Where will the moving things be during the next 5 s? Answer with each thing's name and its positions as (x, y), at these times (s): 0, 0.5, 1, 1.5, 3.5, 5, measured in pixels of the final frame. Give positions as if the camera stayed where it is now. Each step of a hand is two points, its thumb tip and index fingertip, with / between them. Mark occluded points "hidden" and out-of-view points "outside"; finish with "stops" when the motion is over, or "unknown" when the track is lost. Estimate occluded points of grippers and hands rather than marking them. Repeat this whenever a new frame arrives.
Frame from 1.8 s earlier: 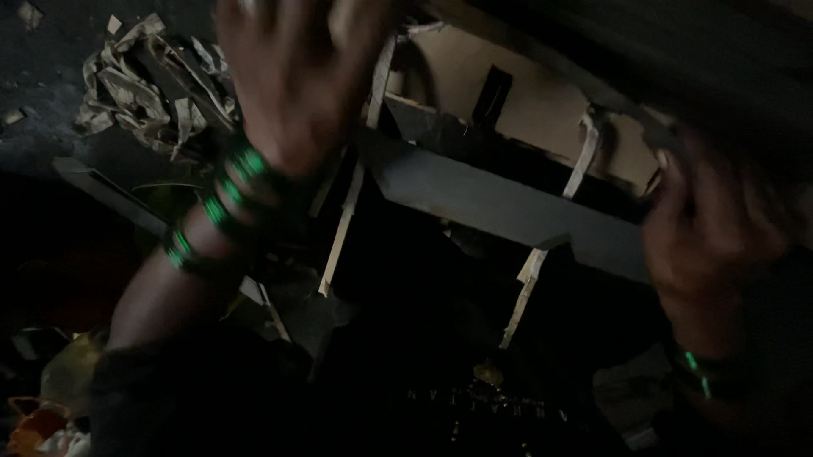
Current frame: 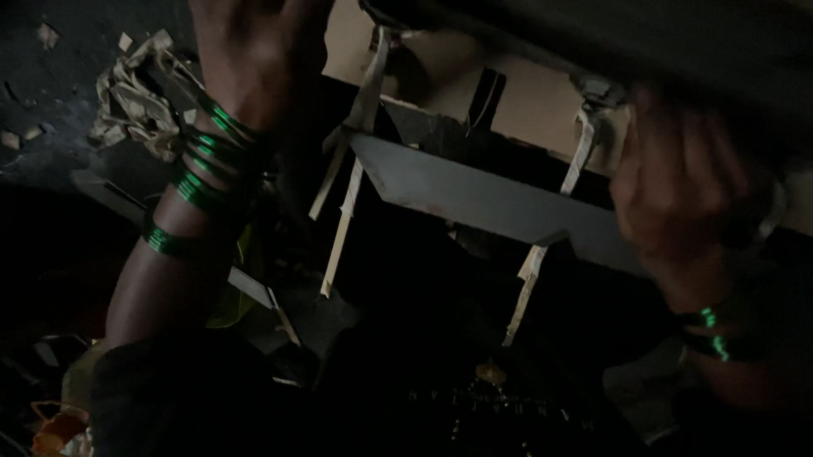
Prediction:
right hand: (635, 129)/(645, 98) (650, 114)/(658, 80) (683, 144)/(689, 115) (690, 127)/(699, 122) (729, 146)/(715, 144) (574, 250)/(609, 206)

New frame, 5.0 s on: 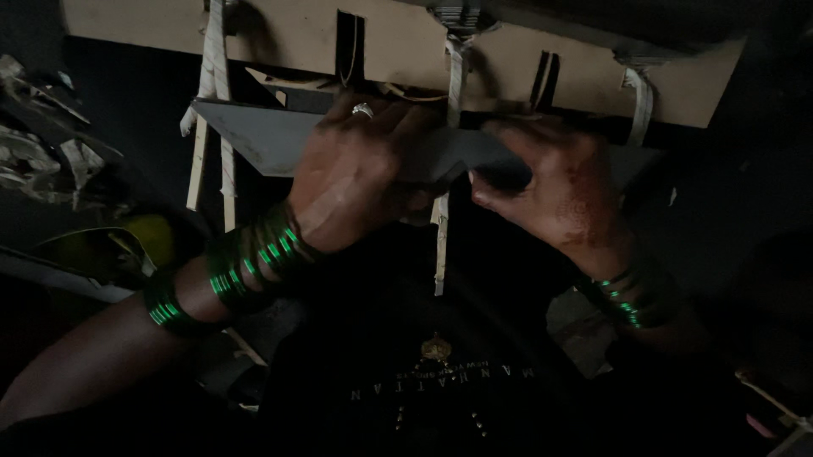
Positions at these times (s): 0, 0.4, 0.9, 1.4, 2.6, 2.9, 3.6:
thin grey metal strip: (455, 147) (457, 141) (465, 152) (507, 29) (431, 77) (431, 97) (481, 28)
left hand: (420, 201)/(433, 116) (427, 196)/(436, 112) (371, 186)/(425, 148) (397, 53)/(436, 9) (357, 103)/(375, 67) (350, 122)/(370, 90) (391, 36)/(465, 5)
right hand: (475, 179)/(493, 127) (477, 177)/(499, 123) (540, 175)/(527, 142) (717, 82)/(732, 60) (575, 106)/(634, 66) (571, 104)/(650, 57) (728, 66)/(728, 62)

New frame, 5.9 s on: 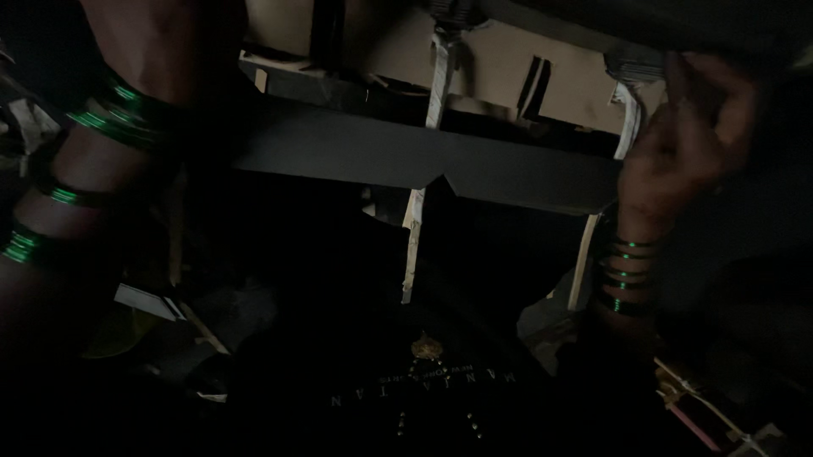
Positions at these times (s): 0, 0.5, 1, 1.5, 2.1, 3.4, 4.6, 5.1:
thin grey metal strip: (438, 157) (438, 157) (438, 157) (445, 149) (452, 147) (326, 38) outside outside
right hand: (681, 92)/(668, 59) (665, 88)/(651, 65) (588, 120)/(593, 98) (463, 181)/(494, 128) (468, 170)/(504, 119) (500, 120)/(493, 91) (509, 30)/(498, 9) (501, 72)/(500, 47)

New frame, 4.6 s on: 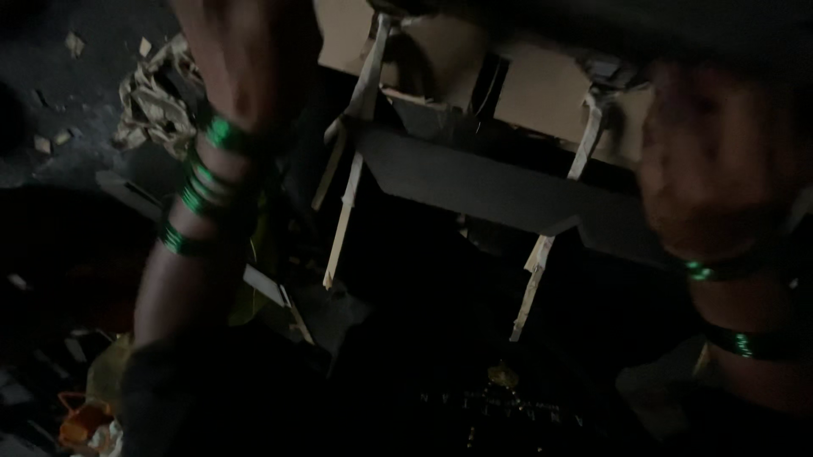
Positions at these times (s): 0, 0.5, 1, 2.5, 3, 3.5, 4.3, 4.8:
thin grey metal strip: (521, 32) (526, 48) (528, 37) (544, 46) (541, 47) hidden hidden hidden
right hand: (679, 97)/(673, 78) (664, 137)/(668, 114) (677, 111)/(687, 81) (743, 109)/(717, 97) (732, 101)/(715, 115) (620, 211)/(659, 160) (575, 240)/(613, 185) (576, 229)/(625, 184)

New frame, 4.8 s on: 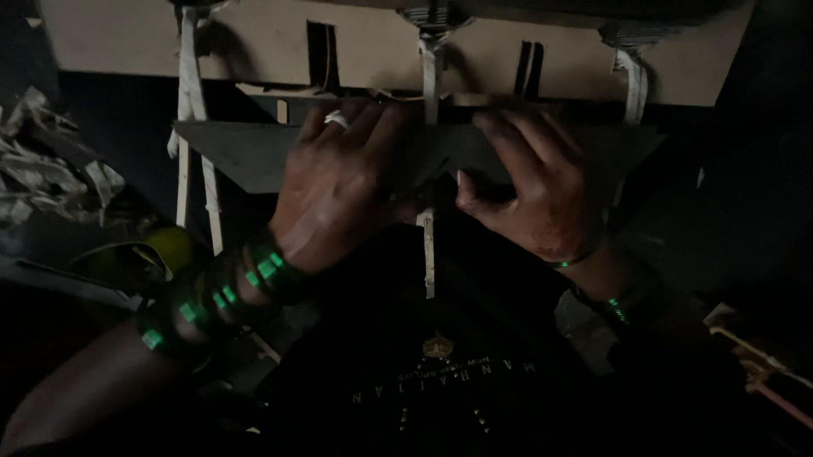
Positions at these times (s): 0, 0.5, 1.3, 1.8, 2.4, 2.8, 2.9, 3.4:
thin grey metal strip: (442, 147) (444, 152) (494, 29) (433, 54) (427, 85) (469, 20) (471, 19) (489, 5)
left hand: (421, 207)/(405, 114) (340, 193)/(377, 157) (392, 82)/(427, 20) (350, 96)/(379, 45) (361, 116)/(382, 72) (393, 71)/(428, 8) (375, 50)/(432, 7) (421, 55)/outside
right hand: (455, 172)/(479, 116) (559, 163)/(528, 135) (690, 71)/(733, 42) (573, 94)/(646, 47) (566, 108)/(640, 53) (712, 77)/(771, 47) (712, 49)/(730, 24) (748, 59)/(737, 41)

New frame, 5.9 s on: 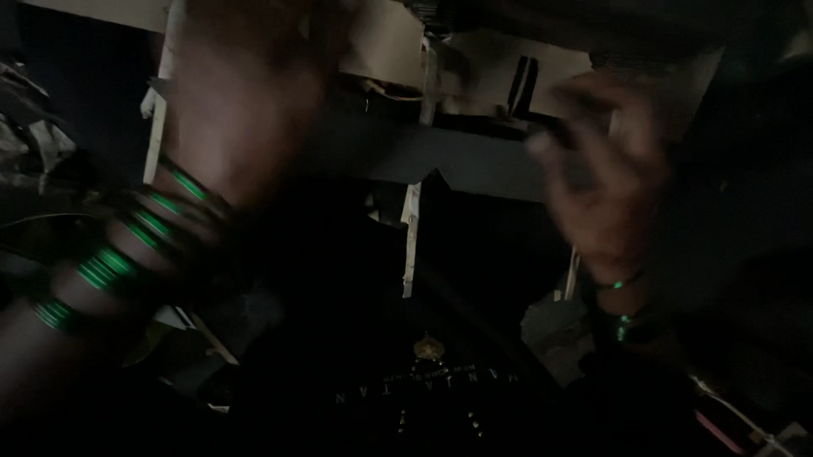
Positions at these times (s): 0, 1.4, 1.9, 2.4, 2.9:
thin grey metal strip: (432, 152) (345, 87) outside outside outside
right hand: (542, 138)/(555, 101) (476, 139)/(484, 122) (472, 46)/(466, 22) (503, 50)/(506, 19) (510, 34)/(531, 30)

